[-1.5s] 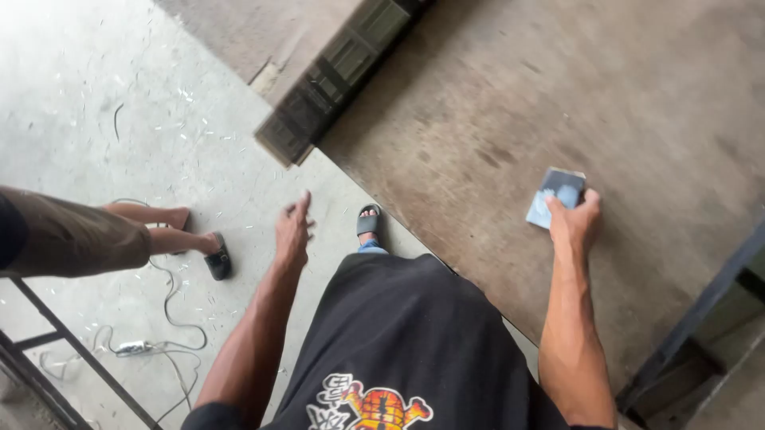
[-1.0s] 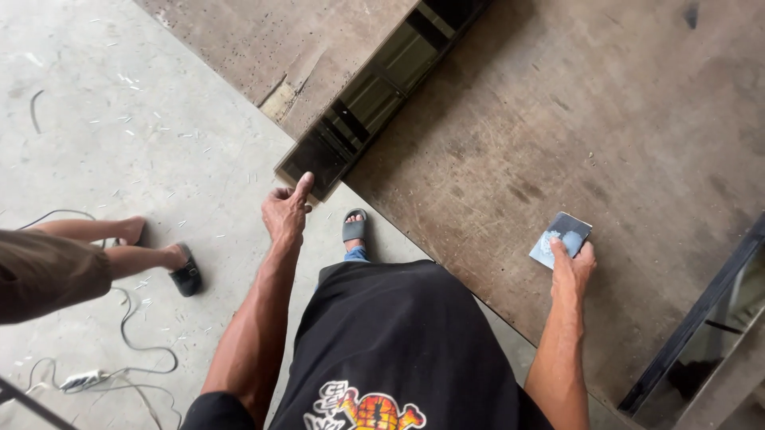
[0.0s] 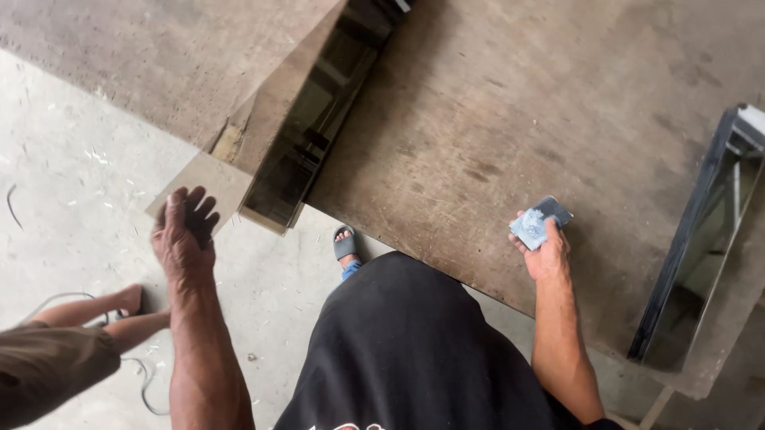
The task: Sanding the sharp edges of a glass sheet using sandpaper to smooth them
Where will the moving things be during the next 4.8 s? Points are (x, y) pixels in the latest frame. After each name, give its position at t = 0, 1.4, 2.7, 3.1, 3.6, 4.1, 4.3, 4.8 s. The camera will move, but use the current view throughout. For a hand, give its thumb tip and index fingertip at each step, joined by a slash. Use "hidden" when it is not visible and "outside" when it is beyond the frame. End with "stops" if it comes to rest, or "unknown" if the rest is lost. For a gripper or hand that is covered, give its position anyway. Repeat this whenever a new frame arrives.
blue-gray sandpaper pad: (540, 222) (606, 126) (308, 143) (313, 164) (388, 164) (504, 168) (596, 177) (616, 175)
long tinted glass strip: (263, 113) (503, 160) (435, 166) (446, 173) (463, 175) (490, 175) (500, 174) (494, 170)
left hand: (176, 194)/(183, 194) (383, 130)/(380, 134) (318, 171)/(321, 162) (320, 179)/(324, 181) (337, 179)/(344, 174) (347, 168)/(359, 157) (355, 167)/(362, 150) (357, 156)/(363, 144)
right hand: (553, 217)/(540, 214) (602, 138)/(615, 113) (308, 166)/(291, 138) (324, 189)/(301, 156) (384, 182)/(373, 155) (504, 188)/(503, 161) (594, 192)/(588, 173) (616, 190)/(618, 166)

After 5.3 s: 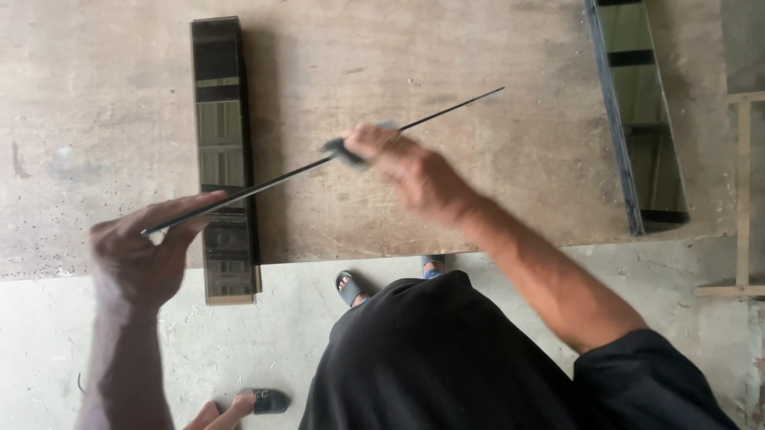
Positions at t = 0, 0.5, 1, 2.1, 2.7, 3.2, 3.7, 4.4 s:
blue-gray sandpaper pad: (356, 146) (303, 169) (272, 187) (536, 115) (503, 124) (459, 67) (407, 43) (344, 53)
long tinted glass strip: (353, 149) (304, 181) (325, 172) (350, 77) (290, 75) (248, 73) (245, 91) (248, 113)
left hand: (207, 215)/(205, 198) (205, 217)/(204, 208) (213, 221)/(204, 201) (173, 56)/outside unknown
right hand: (387, 166)/(352, 136) (328, 191)/(300, 165) (308, 192)/(261, 183) (542, 125)/(543, 110) (512, 140)/(507, 122) (468, 82)/(460, 58) (403, 43)/(382, 34) (349, 46)/(324, 49)

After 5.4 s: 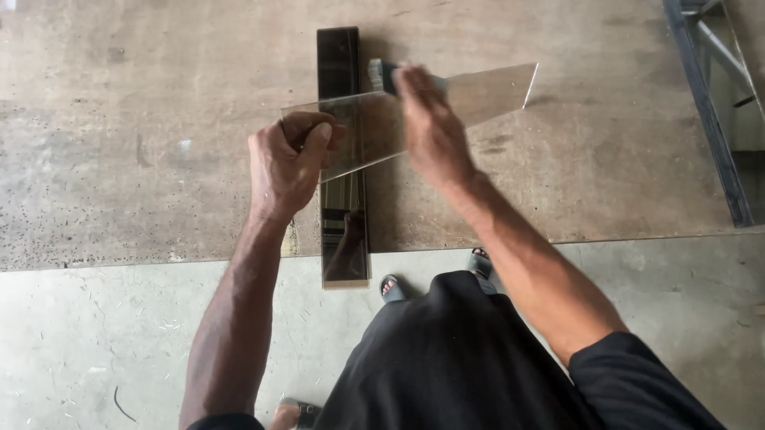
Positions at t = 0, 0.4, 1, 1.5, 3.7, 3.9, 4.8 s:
blue-gray sandpaper pad: (400, 79) (360, 119) (490, 100) (526, 98) (516, 49) outside (516, 38)
long tinted glass strip: (412, 119) (434, 121) (440, 120) (469, 106) (392, 22) (404, 34) (451, 45)
left hand: (325, 127)/(335, 124) (338, 142)/(333, 134) (351, 135)/(349, 130) (361, 118)/(360, 105) outside outside (359, 15)/(354, 19)
right hand: (423, 110)/(402, 68) (389, 132)/(368, 112) (506, 120)/(499, 90) (547, 113)/(548, 79) (519, 66)/(518, 49) outside (517, 50)/(506, 27)

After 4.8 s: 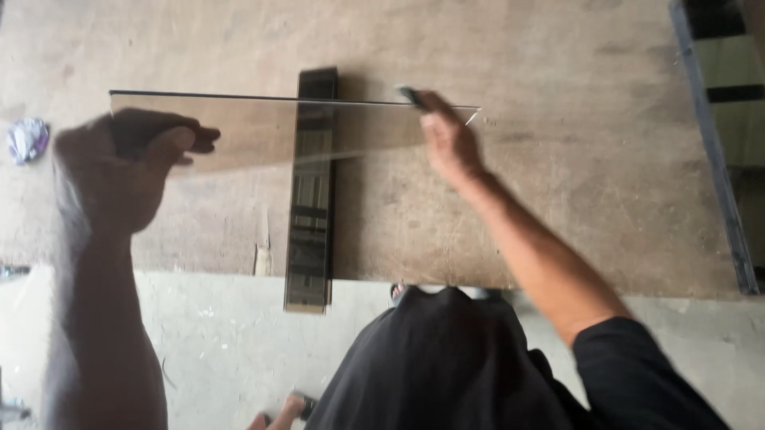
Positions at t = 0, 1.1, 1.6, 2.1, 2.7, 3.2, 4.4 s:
blue-gray sandpaper pad: (415, 99) (509, 170) (484, 176) (432, 103) (297, 134) (165, 205) (354, 158)
long tinted glass strip: (305, 129) hidden hidden (254, 110) (244, 194) (251, 198) (288, 197)
right hand: (417, 111)/(403, 90) (523, 167)/(515, 173) (489, 168)/(488, 169) (439, 111)/(433, 99) (314, 155)/(294, 133) (211, 212)/(167, 211) (386, 160)/(367, 143)

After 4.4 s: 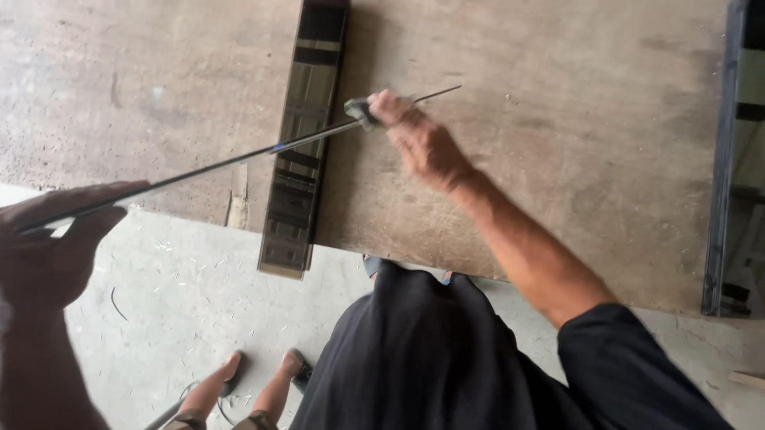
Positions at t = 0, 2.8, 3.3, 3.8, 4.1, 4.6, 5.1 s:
blue-gray sandpaper pad: (368, 111) (518, 138) (505, 113) (503, 121) (519, 109) (536, 108) (583, 107)
long tinted glass strip: (302, 131) (302, 131) (302, 131) (303, 131) (292, 151) (265, 165) (386, 140)
right hand: (403, 121)/(387, 96) (546, 161)/(572, 127) (511, 134)/(516, 111) (503, 141)/(523, 112) (529, 123)/(536, 108) (547, 119)/(551, 126) (590, 113)/(604, 134)

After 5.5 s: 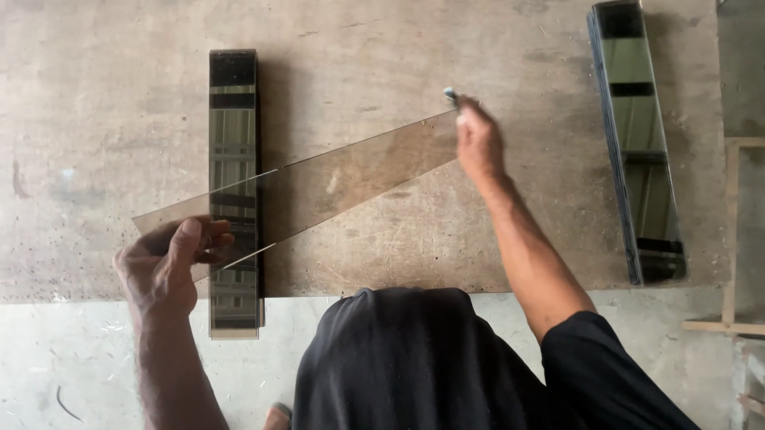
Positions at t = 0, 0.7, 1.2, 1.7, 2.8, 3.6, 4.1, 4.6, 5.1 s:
blue-gray sandpaper pad: (453, 100) (432, 112) (402, 122) (208, 216) (165, 224) (192, 234) (406, 168) (446, 157) (505, 134)
long tinted glass strip: (313, 193) (325, 188) (326, 189) (326, 195) (310, 194) (336, 188) (340, 194) (355, 188) (350, 193)
left hand: (193, 219)/(210, 220) (199, 226)/(211, 227) (203, 225)/(212, 222) (207, 241)/(210, 230) (197, 228)/(206, 221) (204, 243)/(206, 238) (199, 242)/(204, 232) (204, 235)/(210, 221) (201, 243)/(211, 226)
right hand: (460, 115)/(453, 99) (432, 121)/(418, 122) (394, 131)/(383, 120) (227, 220)/(198, 210) (188, 231)/(157, 217) (222, 244)/(191, 228) (404, 186)/(390, 163) (471, 170)/(453, 148) (508, 149)/(498, 131)

